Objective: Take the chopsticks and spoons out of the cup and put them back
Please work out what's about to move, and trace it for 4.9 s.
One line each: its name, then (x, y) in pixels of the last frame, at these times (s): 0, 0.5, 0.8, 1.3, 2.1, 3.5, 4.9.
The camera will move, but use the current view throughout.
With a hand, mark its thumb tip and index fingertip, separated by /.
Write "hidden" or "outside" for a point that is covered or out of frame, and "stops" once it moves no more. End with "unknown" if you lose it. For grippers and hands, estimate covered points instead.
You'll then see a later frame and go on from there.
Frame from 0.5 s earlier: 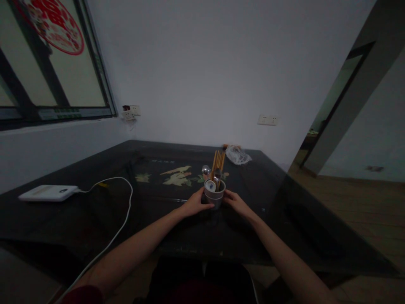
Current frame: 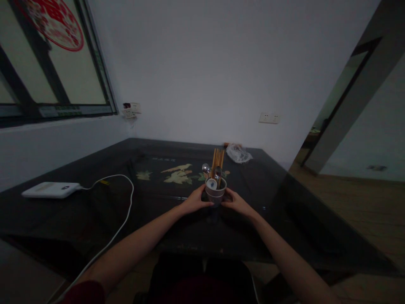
left hand: (214, 205)/(212, 186) (214, 202)/(212, 184) (208, 204)/(211, 185) (201, 178)/(207, 178) (220, 178)/(221, 175) (217, 160)/(218, 165) unknown
right hand: (221, 204)/(217, 189) (211, 201)/(213, 183) stops

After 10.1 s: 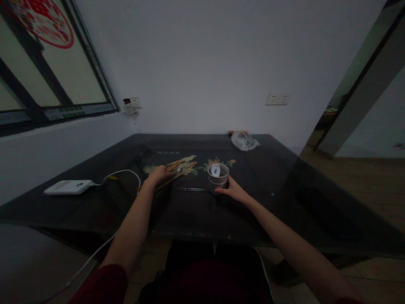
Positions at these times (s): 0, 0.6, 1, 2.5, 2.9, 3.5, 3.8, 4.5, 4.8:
left hand: (172, 174)/(169, 174) (167, 171)/(165, 171) (169, 172)/(166, 174) (169, 170)/(168, 171) (167, 169)/(166, 171) (170, 167)/(168, 169) (177, 169)/(175, 171) (185, 176)/(184, 174) (187, 176)/(185, 174)

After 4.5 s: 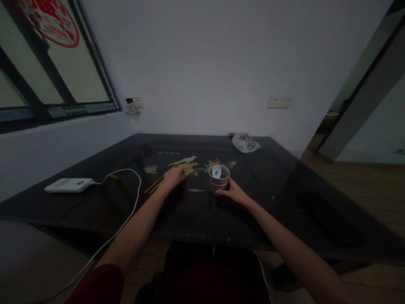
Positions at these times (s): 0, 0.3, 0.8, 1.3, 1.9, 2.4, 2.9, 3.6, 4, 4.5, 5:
white ceramic spoon: (216, 171) (216, 171) (216, 171) (216, 171) (216, 171) (216, 171) (217, 172) (214, 162) (175, 159) (183, 170) (185, 173)
left hand: (186, 177)/(184, 175) (187, 177)/(186, 175) (185, 176)/(185, 176) (186, 173)/(186, 171) (199, 168)/(200, 169) (218, 167)/(218, 165) (215, 168)/(216, 165) (212, 151)/(209, 152) (168, 159)/(168, 156) (176, 170)/(177, 167) (178, 173)/(178, 171)

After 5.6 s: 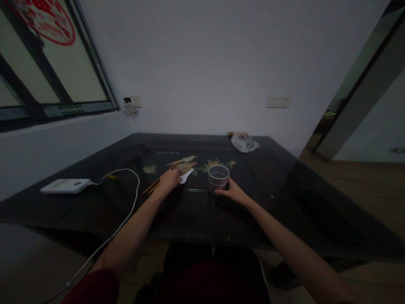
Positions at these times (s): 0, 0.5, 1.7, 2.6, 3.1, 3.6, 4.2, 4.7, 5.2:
bunch of wooden chopsticks and metal spoons: (160, 180) (160, 180) (169, 181) (172, 182) stops
left hand: (180, 178)/(181, 174) (182, 174)/(180, 174) (171, 181)/(166, 178) (173, 176)/(170, 172) (177, 180)/(173, 181) (176, 179)/(174, 181) (173, 174)/(171, 176) (177, 175)/(175, 179) (179, 177)/(174, 181)

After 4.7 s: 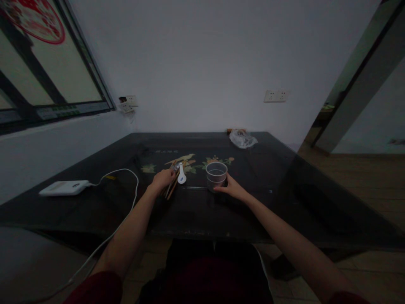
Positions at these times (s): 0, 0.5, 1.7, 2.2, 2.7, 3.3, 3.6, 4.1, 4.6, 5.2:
gray cup: (216, 177) (216, 177) (216, 176) (192, 163) (146, 163) (152, 167) stops
left hand: (176, 174)/(174, 178) (178, 175)/(173, 179) (219, 189)/(215, 171) (198, 173)/(191, 159) (154, 169)/(144, 163) (158, 172)/(150, 164) (159, 172)/(151, 164) (159, 171)/(151, 163) (146, 154)/(146, 152) (217, 186)/(215, 192)
right hand: (214, 189)/(216, 171) (214, 189)/(216, 171) (214, 192)/(216, 170) (215, 192)/(217, 171) (215, 191)/(214, 177) (216, 191)/(213, 182) (216, 191)/(213, 183) (216, 192)/(213, 185) (215, 187)/(213, 183) (223, 182)/(222, 184)

